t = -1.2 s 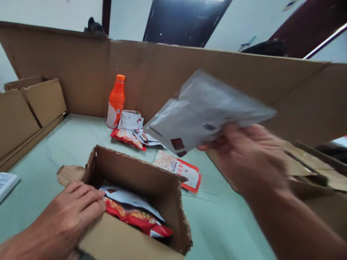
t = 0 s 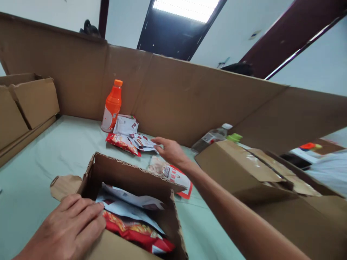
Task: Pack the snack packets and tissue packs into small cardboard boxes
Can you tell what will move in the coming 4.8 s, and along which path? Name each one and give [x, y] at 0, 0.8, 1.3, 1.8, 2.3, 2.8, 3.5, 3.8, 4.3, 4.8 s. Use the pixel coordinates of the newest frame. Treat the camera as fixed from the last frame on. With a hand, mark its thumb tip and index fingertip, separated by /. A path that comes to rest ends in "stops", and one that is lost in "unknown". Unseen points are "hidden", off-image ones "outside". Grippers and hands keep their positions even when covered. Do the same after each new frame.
white foil pouch: [143, 142] [252, 115] [132, 210] [124, 209] [129, 208] [129, 208] [129, 208] hidden hidden hidden
small taped cardboard box: [130, 213] [131, 218] [131, 230] [133, 226] [130, 230] [129, 214] [131, 217] [131, 217] [121, 213] outside
left hand: [91, 230]/[109, 221] [83, 245]/[111, 224] [82, 246]/[104, 229] [83, 246]/[104, 231] [69, 241]/[95, 229] [85, 225]/[82, 178] [91, 194]/[92, 166] [94, 196]/[103, 185] [86, 217]/[100, 189] unknown
right hand: [155, 144]/[150, 141] [234, 139]/[218, 120] [144, 209]/[135, 207] [134, 199]/[117, 193] [156, 193]/[142, 181] [161, 220]/[149, 200] [180, 200]/[164, 176] outside/[151, 214] outside/[138, 208] outside

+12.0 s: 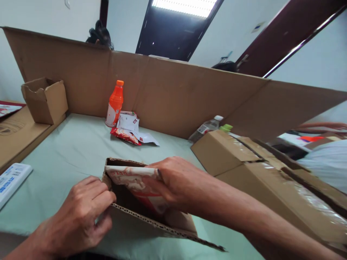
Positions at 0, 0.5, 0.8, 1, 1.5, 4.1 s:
small taped cardboard box: [149, 206] [153, 206] [158, 205] [157, 198] [158, 197] [148, 205]
orange and white snack pouch: [142, 184] [155, 180] [143, 183] [131, 182] [124, 194] [144, 202]
white foil pouch: [148, 138] [148, 138] [148, 138] [148, 138] [148, 138] [189, 165]
left hand: [104, 201]/[114, 209] [113, 200]/[121, 206] [116, 200]/[125, 207] [117, 200]/[126, 206] [114, 200]/[127, 205] [107, 213]/[115, 205]
right hand: [147, 183]/[152, 192] [158, 175]/[169, 188] [152, 179]/[157, 188] [148, 178]/[160, 192] [139, 198]/[138, 201] [194, 168]/[184, 173]

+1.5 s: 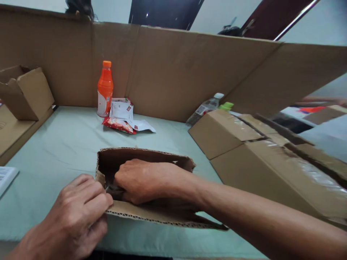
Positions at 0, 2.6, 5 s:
small taped cardboard box: [149, 191] [140, 199] [140, 201]
orange and white snack pouch: [115, 190] [135, 201] [135, 201]
white foil pouch: [143, 126] [180, 156] [126, 191]
white foil pouch: [121, 112] [121, 112] [170, 150]
left hand: [98, 204]/[111, 209] [94, 216]/[102, 206] [102, 201]/[106, 201]
right hand: [130, 195]/[129, 196] [184, 161]/[173, 167] [177, 167]/[176, 163]

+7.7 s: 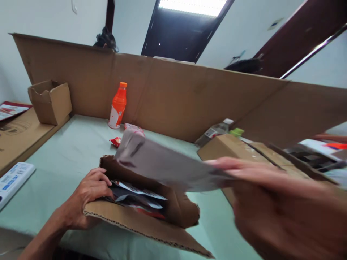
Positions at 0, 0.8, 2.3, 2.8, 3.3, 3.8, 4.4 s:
small taped cardboard box: [144, 206] [139, 202] [141, 197] [142, 195] [141, 188] [143, 190] [143, 193]
white foil pouch: [168, 165] [125, 188] [136, 181] [136, 181] hidden hidden hidden
left hand: [109, 212]/[113, 206] [106, 208]/[113, 205] [100, 203]/[110, 201] [103, 190]/[106, 181] [103, 184]/[114, 165] [103, 186]/[118, 174] [109, 193]/[123, 182]
right hand: [216, 176]/[212, 170] [137, 183]/[130, 188] [169, 190]/[156, 187] [172, 185]/[156, 176] [165, 189]/[151, 176] [165, 194]/[151, 182] [169, 232]/[151, 188]

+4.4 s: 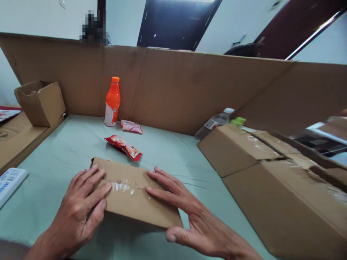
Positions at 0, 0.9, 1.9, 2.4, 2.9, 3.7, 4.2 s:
small taped cardboard box: [136, 195] [191, 227] [211, 145] [218, 139] [211, 141] [199, 145] [199, 145]
small open cardboard box: [41, 103] [41, 103] [41, 103] [41, 103] [41, 103] [41, 103] [49, 105]
left hand: [99, 197]/[114, 185] [137, 220]/[155, 203] [201, 138]/[199, 131] [211, 152]/[211, 144] [146, 205]/[154, 191] [83, 164]/[89, 153] [51, 103]/[47, 99]
right hand: [163, 237]/[145, 189] outside/[214, 230] [218, 152]/[227, 144] [217, 142]/[228, 140] unknown

